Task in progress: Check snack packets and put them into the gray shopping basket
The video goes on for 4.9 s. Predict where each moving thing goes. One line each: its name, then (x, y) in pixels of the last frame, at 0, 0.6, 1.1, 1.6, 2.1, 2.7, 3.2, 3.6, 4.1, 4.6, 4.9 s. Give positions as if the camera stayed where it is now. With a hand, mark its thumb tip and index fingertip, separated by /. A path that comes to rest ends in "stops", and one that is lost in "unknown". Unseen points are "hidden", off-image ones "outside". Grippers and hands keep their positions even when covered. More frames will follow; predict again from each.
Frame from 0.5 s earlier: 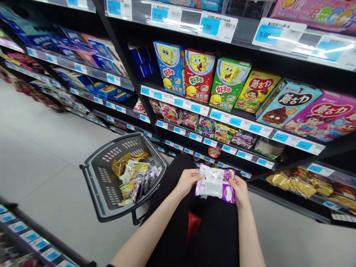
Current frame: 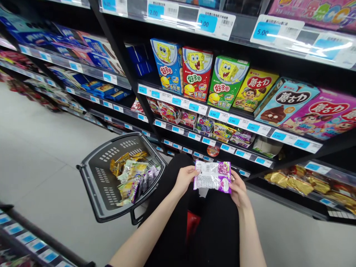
purple grape candy packet: (212, 177) (213, 177) (216, 176) (212, 173) (201, 170) (120, 197) (133, 187) (126, 192) stops
purple grape candy packet: (243, 137) (243, 137) (243, 137) (243, 137) (243, 137) (243, 137) (243, 137) (238, 137) (242, 137) (259, 146) (233, 148)
left hand: (201, 171)/(201, 171) (203, 171)/(203, 172) (200, 174)/(203, 171) (201, 175)/(196, 159) (181, 173)/(181, 168) (116, 190)/(114, 188) (135, 192)/(132, 188) (184, 174)/(189, 168) (209, 179)/(213, 177) (213, 164)/(215, 171) (208, 160)/(217, 173)
right hand: (229, 183)/(228, 169) (228, 177)/(227, 173) (234, 178)/(229, 177) (226, 177)/(229, 170) (222, 183)/(222, 179) (212, 186)/(212, 185) (212, 184)/(211, 183) (239, 144)/(240, 140) (246, 133)/(250, 131) (265, 147)/(263, 146) (243, 152)/(240, 153)

